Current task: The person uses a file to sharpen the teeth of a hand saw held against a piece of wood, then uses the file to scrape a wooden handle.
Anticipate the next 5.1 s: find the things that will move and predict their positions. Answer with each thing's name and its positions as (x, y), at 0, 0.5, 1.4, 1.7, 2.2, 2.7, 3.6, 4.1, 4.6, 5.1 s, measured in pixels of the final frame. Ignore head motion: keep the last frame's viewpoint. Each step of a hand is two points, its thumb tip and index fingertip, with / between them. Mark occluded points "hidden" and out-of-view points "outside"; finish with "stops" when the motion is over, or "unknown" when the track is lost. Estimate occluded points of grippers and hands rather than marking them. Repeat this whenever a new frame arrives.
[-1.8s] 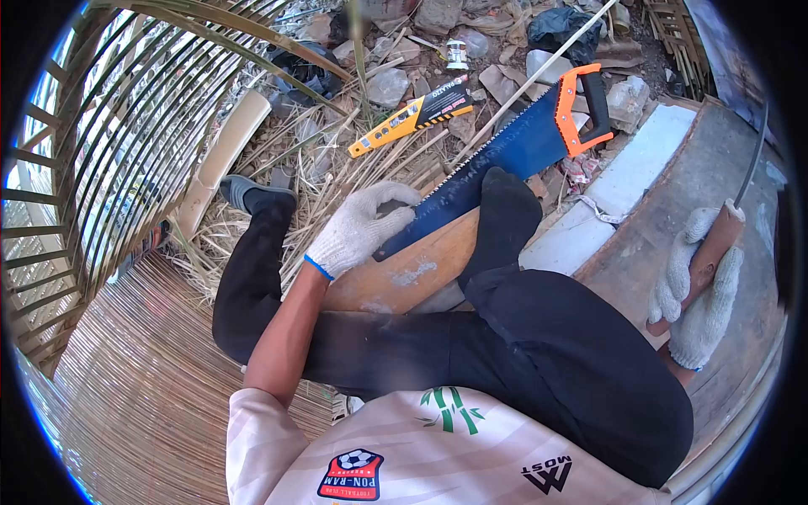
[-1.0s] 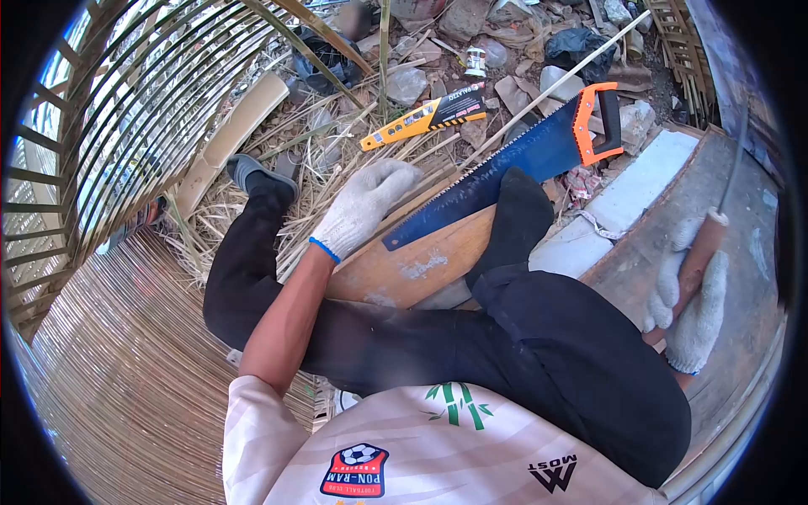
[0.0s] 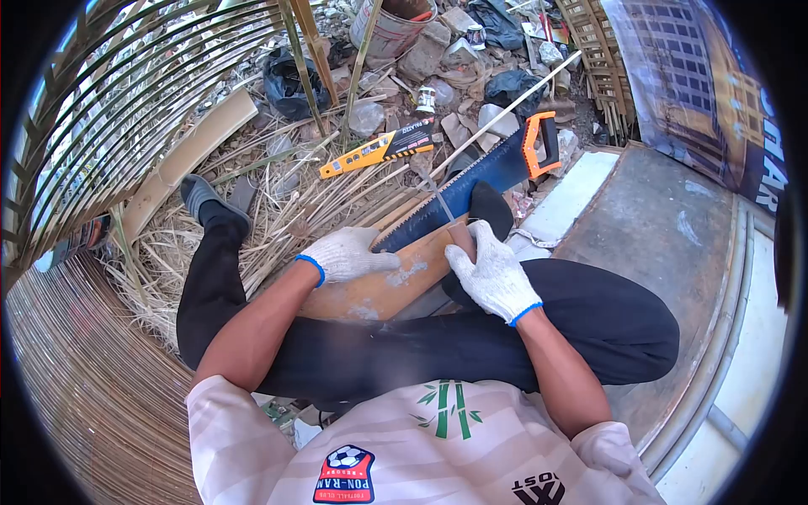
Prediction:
metal file with wooden handle: (457, 229) (447, 231) (446, 232) (449, 234) (450, 239) (447, 206) (452, 240) (441, 209) (460, 245) (432, 213)
left hand: (398, 263)/(376, 244) (399, 263)/(373, 245) (405, 252)/(374, 254) (403, 251)/(375, 254) (401, 244)/(384, 248) stops
right hand: (453, 250)/(470, 232) (453, 243)/(463, 241) (454, 239)/(459, 254) (458, 231)/(455, 267) (454, 253)/(467, 258) (449, 214)/(447, 218) (454, 251)/(469, 259) (444, 208)/(449, 234) (463, 261)/(465, 255) (436, 220)/(439, 220)

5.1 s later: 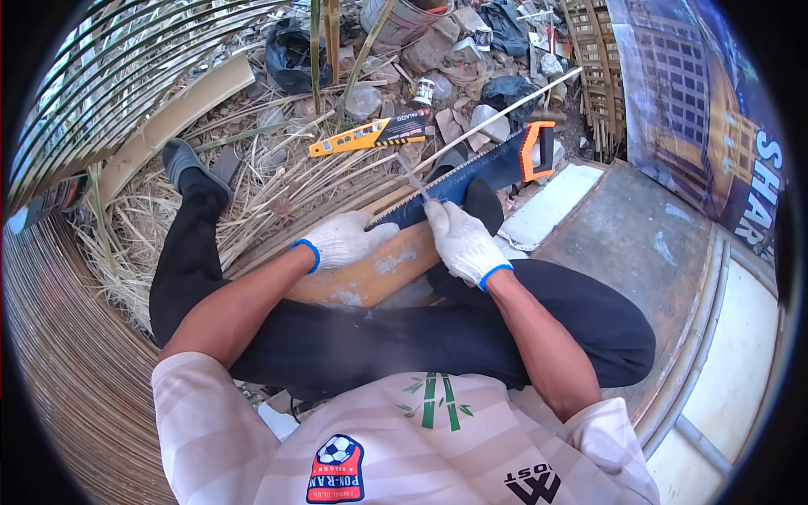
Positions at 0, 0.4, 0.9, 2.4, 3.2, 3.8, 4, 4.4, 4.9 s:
metal file with wooden handle: (429, 202) (449, 230) (453, 235) (488, 207) (438, 232) (405, 247) (403, 248) (423, 238) (432, 228)
left hand: (392, 228)/(369, 225) (397, 228)/(376, 232) (397, 229)/(371, 235) (397, 231)/(379, 231) (405, 215)/(401, 197) (407, 212)/(412, 180) (399, 222)/(393, 197) (387, 253)/(366, 232) (391, 250)/(363, 235)
right hand: (434, 209)/(434, 210) (447, 241)/(459, 243) (453, 245)/(463, 249) (485, 214)/(476, 237) (433, 256)/(429, 245) (409, 272)/(416, 242) (407, 271)/(414, 245) (423, 252)/(432, 247) (433, 241)/(434, 250)

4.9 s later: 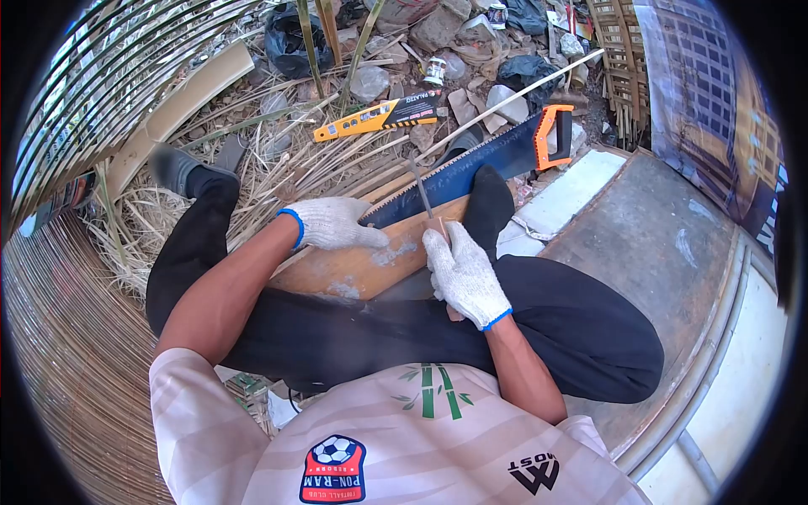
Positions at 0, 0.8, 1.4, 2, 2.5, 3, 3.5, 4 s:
metal file with wooden handle: (433, 220) (432, 229) (424, 217) (442, 233) (421, 195) (447, 215) (441, 234) (440, 235)
left hand: (388, 243)/(363, 225) (393, 236)/(363, 220) (391, 227)/(371, 222) (391, 228)/(376, 221) (387, 229)/(366, 223) (392, 230)/(369, 219) stops
right hand: (433, 234)/(435, 243) (433, 241)/(429, 245) (418, 239)/(430, 233) (441, 245)/(452, 249) (418, 201)/(431, 212) (446, 231)/(456, 234) (444, 240)/(446, 253) (444, 235)/(443, 255)

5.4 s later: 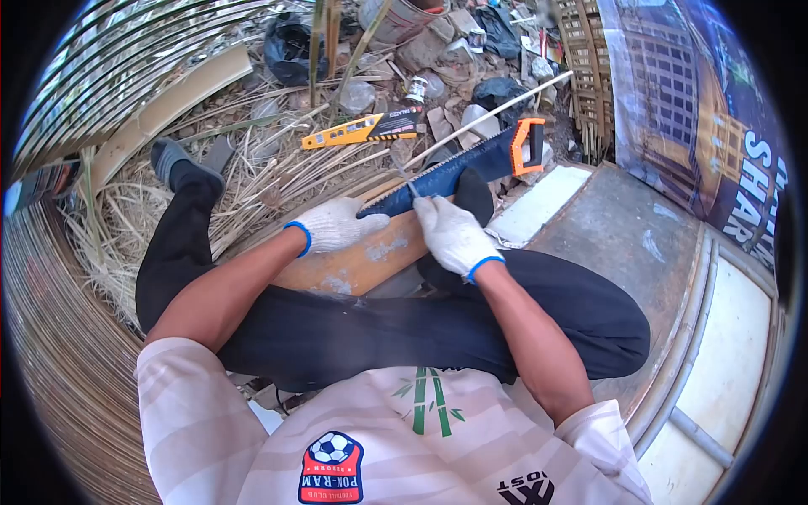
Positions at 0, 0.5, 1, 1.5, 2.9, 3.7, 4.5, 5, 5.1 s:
metal file with wooden handle: (419, 199) (432, 214) (437, 217) (437, 220) (441, 224) (434, 222) stops
right hand: (422, 200)/(427, 209) (438, 222)/(443, 228) (440, 219)/(445, 237) (441, 219)/(447, 249) (443, 222)/(450, 249) (433, 232)/(439, 236) (433, 223)/(443, 234) (436, 229)/(444, 238) (426, 233)/(436, 235)

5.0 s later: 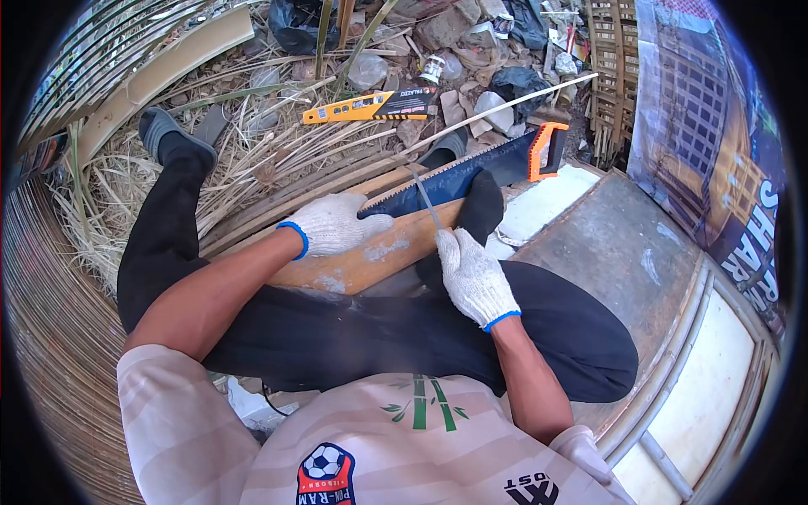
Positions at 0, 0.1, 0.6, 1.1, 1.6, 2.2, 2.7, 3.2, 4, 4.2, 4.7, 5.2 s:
metal file with wooden handle: (441, 230) (437, 225) (428, 197) (440, 222) (442, 231) (423, 189) (443, 224) (426, 202) (447, 265) (422, 271) (414, 254) (414, 247)
left hand: (390, 224)/(361, 213) (387, 218)/(358, 209) (388, 221)/(358, 211) (392, 224)/(360, 210) (390, 224)/(360, 210) (387, 223)/(360, 211) (390, 225)/(363, 209) (389, 223)/(360, 210) (391, 224)/(359, 213) (393, 209)/(364, 195) (403, 203)/(412, 177) (397, 200)/(396, 175)
right hand: (442, 238)/(448, 245) (430, 240)/(440, 240) (435, 200)/(430, 208) (440, 233)/(447, 237) (442, 239)/(450, 247) (426, 197)/(435, 206) (441, 237)/(450, 240) (426, 212)/(430, 213) (444, 280)/(445, 271) (423, 285)/(424, 273) (410, 279)/(420, 252) (412, 271)/(413, 252)

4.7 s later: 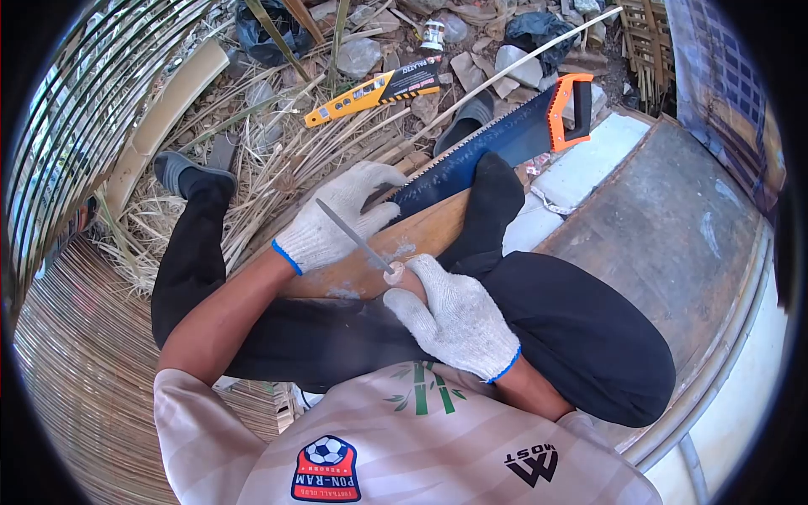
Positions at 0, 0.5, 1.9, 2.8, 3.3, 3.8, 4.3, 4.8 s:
metal file with wooden handle: (396, 274) (400, 264) (422, 226) (424, 220) (432, 230) (435, 249) (435, 248) (411, 213)
left hand: (391, 212)/(398, 180) (386, 209)/(383, 179) (388, 232)/(365, 227) (384, 231)/(363, 219) stops
right hand: (391, 303)/(406, 269) (397, 292)/(401, 269) (419, 237)/(440, 244) (415, 236)/(436, 225) (433, 261)/(443, 241) (441, 271)/(440, 248) (440, 271)/(438, 250) (403, 237)/(419, 229)

